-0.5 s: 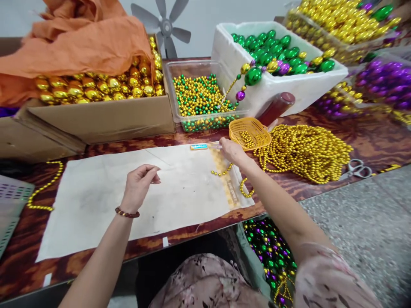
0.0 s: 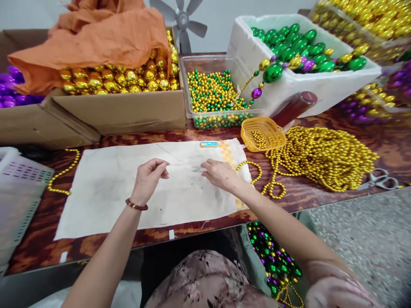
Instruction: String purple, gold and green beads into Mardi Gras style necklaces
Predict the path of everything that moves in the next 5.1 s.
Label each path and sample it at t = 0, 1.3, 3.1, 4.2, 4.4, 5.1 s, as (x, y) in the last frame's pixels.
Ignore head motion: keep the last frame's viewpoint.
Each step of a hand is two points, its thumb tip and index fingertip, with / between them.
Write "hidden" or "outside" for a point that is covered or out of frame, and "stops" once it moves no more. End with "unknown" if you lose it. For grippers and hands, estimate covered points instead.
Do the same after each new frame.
white cloth mat: (157, 188) (157, 188) (157, 188) (157, 188) (157, 188) (172, 183)
long beading needle: (167, 152) (167, 152) (167, 152) (181, 156) (180, 151) (170, 150)
thin white thread: (183, 165) (172, 169) (170, 176) (201, 176) (199, 172) (199, 147)
left hand: (168, 165)/(169, 166) (158, 167)/(156, 169) (108, 258)/(109, 261) (173, 154)/(173, 156) (173, 149)/(173, 153) (162, 151)/(168, 152)
right hand: (203, 173)/(203, 170) (190, 178)/(189, 175) (169, 175)/(169, 176) (202, 171)/(202, 175) (201, 171)/(201, 175) (200, 146)/(198, 147)

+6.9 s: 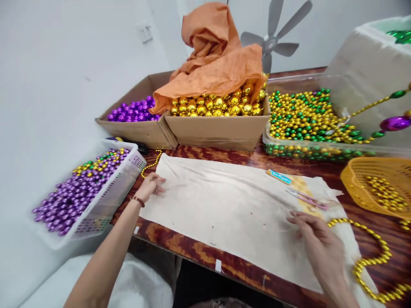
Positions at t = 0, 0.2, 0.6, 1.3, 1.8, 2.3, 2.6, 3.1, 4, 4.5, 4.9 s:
white cloth mat: (231, 214) (221, 206) (215, 205) (216, 203) (229, 207) stops
blue needle packet: (279, 177) (279, 177) (279, 177) (281, 171) (289, 173) stops
long beading needle: (158, 181) (157, 191) hidden hidden hidden (244, 210) (243, 211) (243, 212) (244, 213) (244, 212) (245, 216)
thin white thread: (288, 217) hidden hidden hidden (257, 191) (242, 212) stops
left hand: (165, 178)/(159, 178) (155, 189)/(151, 189) (200, 164)/(198, 165) (204, 171)/(205, 171) (228, 187)/(221, 187) (245, 224)/(248, 214) (242, 224)/(245, 214) (241, 223)/(245, 214) (241, 224)/(247, 216) (240, 225)/(250, 218) (239, 225)/(257, 221)
right hand: (293, 215)/(292, 217) (321, 193)/(318, 194) (318, 179)/(313, 178) (285, 177)/(280, 176) (271, 191)/(268, 194) (254, 220)/(253, 226) (251, 220)/(251, 228) (251, 220)/(251, 228) (251, 220)/(250, 226) (250, 218)/(250, 222) (251, 213)/(248, 220)

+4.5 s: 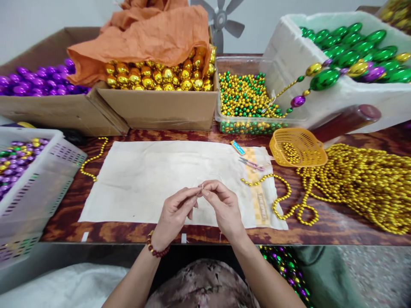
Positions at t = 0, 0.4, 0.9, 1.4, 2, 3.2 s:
long beading needle: (200, 187) (202, 190) hidden hidden hidden (113, 206)
thin white thread: (202, 191) (203, 190) hidden hidden hidden (70, 223)
left hand: (196, 199)/(204, 191) (195, 199)/(210, 192) (102, 197)/(108, 183) outside outside outside
right hand: (203, 190)/(203, 195) (204, 186)/(203, 193) (268, 202)/(266, 203) (177, 223)/(182, 227) (146, 229)/(142, 228) outside

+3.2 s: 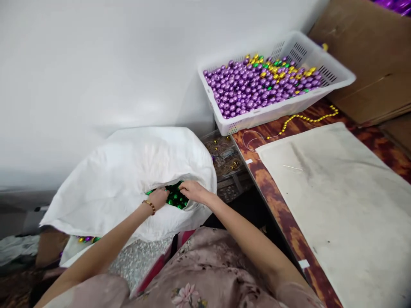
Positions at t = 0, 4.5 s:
left hand: (166, 197)/(166, 198) (250, 187)/(242, 170)
right hand: (184, 194)/(180, 196) (354, 176)/(339, 167)

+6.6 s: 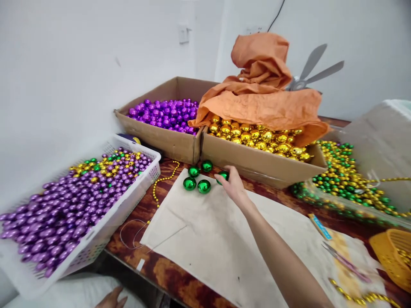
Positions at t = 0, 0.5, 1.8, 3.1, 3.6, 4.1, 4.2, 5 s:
large green beads: (223, 176) (216, 182) stops
large purple beads: hidden hidden hidden (154, 112) (182, 194) (185, 201) stops
large purple beads: hidden hidden hidden (188, 125) (198, 201) (203, 200) stops
right hand: (219, 176)/(223, 168) (214, 172)/(217, 168) (195, 118)/(191, 122) (182, 129)/(184, 125) (198, 206)/(196, 197) (242, 143)/(240, 143) (240, 132)/(242, 129) (233, 134)/(234, 127)

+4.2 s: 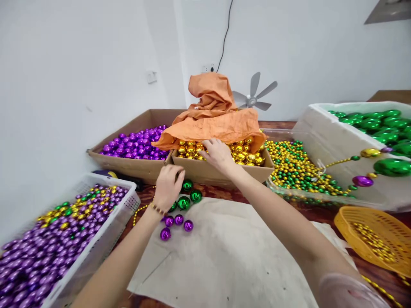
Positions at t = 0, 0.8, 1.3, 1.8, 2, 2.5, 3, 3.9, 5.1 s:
large gold beads: hidden hidden (187, 180) (190, 230) (188, 231) (183, 235) (186, 237) stops
large gold beads: hidden (199, 149) (197, 142) (197, 215) (194, 221) (199, 226) stops
handful of small purple beads: hidden hidden hidden hidden hidden hidden hidden (59, 242) (227, 239)
left hand: (181, 172)/(183, 171) (194, 144)/(190, 141) (192, 182)/(190, 176) (189, 234)/(190, 224) (186, 234)/(188, 223) (185, 240)/(185, 226) (86, 233)/(89, 226) (84, 224)/(81, 226) (235, 226)/(236, 229)
right hand: (201, 151)/(203, 148) (198, 153)/(198, 147) (195, 149)/(197, 138) (196, 220)/(196, 211) (191, 221)/(193, 213) (208, 221)/(207, 215) (227, 245)/(222, 237) (234, 250)/(230, 245) (257, 252)/(248, 248)

